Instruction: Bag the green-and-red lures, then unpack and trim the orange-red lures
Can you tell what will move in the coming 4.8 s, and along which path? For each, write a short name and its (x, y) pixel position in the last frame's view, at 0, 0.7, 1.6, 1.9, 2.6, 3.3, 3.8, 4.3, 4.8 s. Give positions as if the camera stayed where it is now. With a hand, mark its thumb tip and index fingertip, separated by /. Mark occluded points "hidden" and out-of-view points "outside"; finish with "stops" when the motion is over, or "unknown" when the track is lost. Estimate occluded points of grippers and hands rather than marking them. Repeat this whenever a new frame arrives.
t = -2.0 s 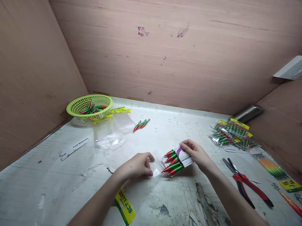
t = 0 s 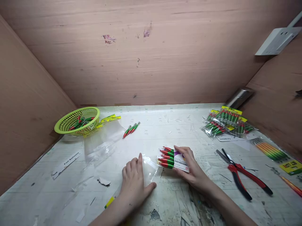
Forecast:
clear plastic bag with yellow header: (134, 188) (131, 191) (138, 191) (138, 192) (142, 190) (142, 182) (142, 188) stops
white and purple card stack: (177, 161) (168, 167) (165, 174) (166, 176) (167, 179) (182, 159) stops
bunch of five green-and-red lures: (167, 158) (160, 167) (158, 181) (154, 185) (152, 188) (152, 183) (152, 186) stops
left hand: (150, 183)/(140, 155) (142, 180)/(145, 174) (153, 177)/(151, 182) (153, 175)/(149, 181) (153, 175)/(150, 181) (157, 191)/(160, 168) (157, 177)/(159, 178) (159, 181)/(159, 181) (160, 183)/(160, 184)
right hand: (175, 166)/(173, 148) (169, 176)/(162, 160) (168, 190)/(158, 168) (171, 192)/(162, 170) (171, 188)/(164, 172) (175, 169)/(175, 168) (165, 184)/(165, 183) (164, 190)/(164, 181) (162, 187)/(164, 182)

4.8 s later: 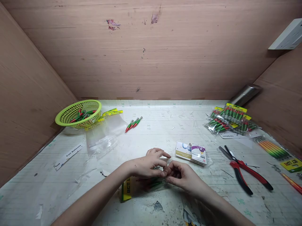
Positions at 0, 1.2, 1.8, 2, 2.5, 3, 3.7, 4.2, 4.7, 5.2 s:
clear plastic bag with yellow header: (145, 181) (158, 134) (162, 152) (162, 152) (161, 152) (162, 152) (162, 153) (167, 144) (167, 150) (163, 151)
bunch of five green-and-red lures: (155, 180) (158, 134) (163, 154) (162, 153) (164, 155) (164, 153) (165, 154) (172, 149) (169, 156) (166, 154)
left hand: (163, 176)/(164, 177) (151, 126)/(153, 129) (156, 173)/(156, 179) (155, 174)/(157, 181) (166, 171)/(171, 150) (165, 166)/(171, 154) (165, 166)/(171, 148) unknown
right hand: (166, 180)/(168, 176) (169, 126)/(173, 123) (167, 170)/(170, 169) (162, 164)/(166, 165) (175, 163)/(170, 164) (171, 161)/(168, 161) (172, 167)/(171, 171) (170, 157)/(172, 161) (170, 163)/(173, 166) (172, 161)/(170, 164)

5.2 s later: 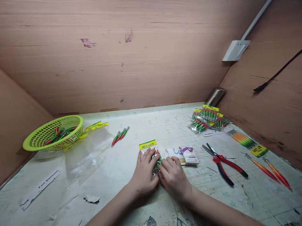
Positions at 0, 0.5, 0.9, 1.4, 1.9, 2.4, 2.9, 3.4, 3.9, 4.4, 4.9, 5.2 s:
clear plastic bag with yellow header: (152, 159) (151, 159) (150, 157) (149, 155) (143, 159) (144, 166) (143, 168) (144, 171) (144, 169) (144, 163) (145, 162) (146, 162)
bunch of five green-and-red lures: (155, 163) (155, 161) (153, 156) (150, 154) (144, 157) (143, 161) (143, 164) (144, 169) (144, 169) (144, 162) (145, 160) (146, 160)
left hand: (154, 175)/(160, 156) (156, 174)/(160, 155) (153, 169)/(156, 161) (146, 173)/(153, 174) (148, 178)/(149, 182) (139, 180)/(141, 186) (149, 192)/(141, 194) (141, 196)/(141, 198) (135, 190)/(138, 198) (136, 177)/(138, 182) (138, 187)/(143, 179) (139, 184)/(148, 157)
right hand: (161, 168)/(159, 173) (163, 169)/(160, 171) (162, 166)/(163, 167) (159, 162)/(162, 168) (148, 182)/(153, 177) (167, 158)/(173, 162) (140, 199)/(149, 190) (203, 159)/(201, 157) (161, 189)/(156, 195) (157, 169)/(158, 177) (154, 184)/(158, 182) (157, 174)/(153, 171)

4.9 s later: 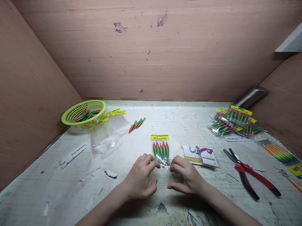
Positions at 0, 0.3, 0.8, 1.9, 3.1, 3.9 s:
clear plastic bag with yellow header: (161, 153) (161, 153) (161, 152) (160, 150) (162, 145) (160, 143)
bunch of five green-and-red lures: (161, 151) (161, 151) (162, 151) (161, 150) (162, 144) (160, 142)
left hand: (152, 173)/(158, 167) (152, 171)/(163, 149) (158, 166)/(166, 149) (154, 163)/(159, 147) (154, 154)/(155, 158) (158, 145)/(155, 149)
right hand: (168, 175)/(173, 174) (171, 166)/(168, 162) (169, 163)/(166, 159) (175, 166)/(171, 162) (171, 150)/(172, 155) (167, 143)/(169, 147)

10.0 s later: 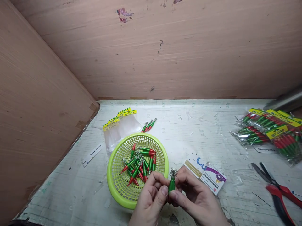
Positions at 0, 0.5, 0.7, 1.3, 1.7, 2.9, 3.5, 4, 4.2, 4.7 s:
green-and-red lure: (172, 186) (173, 184) (176, 180) (177, 179) (176, 178) (190, 173) (159, 170) hidden hidden hidden
green-and-red lure: (130, 165) (130, 165) (130, 165) (130, 165) (130, 165) (130, 161) (144, 172) (161, 180) (164, 180) (167, 179)
left hand: (167, 187)/(165, 188) (170, 188)/(166, 185) (177, 195)/(169, 185) (176, 190)/(174, 185) (177, 189)/(176, 186) (126, 163)/(131, 160) (144, 179)/(146, 171) (163, 185)/(156, 184) (164, 187)/(160, 185) (163, 188)/(166, 190)
right hand: (172, 190)/(172, 190) (175, 187)/(174, 187) (180, 183)/(174, 181) (180, 182)/(168, 177) (178, 178)/(167, 179) (190, 177)/(183, 172) (162, 177)/(159, 166) (162, 185)/(161, 182) (166, 184)/(163, 181) (167, 186)/(165, 181)

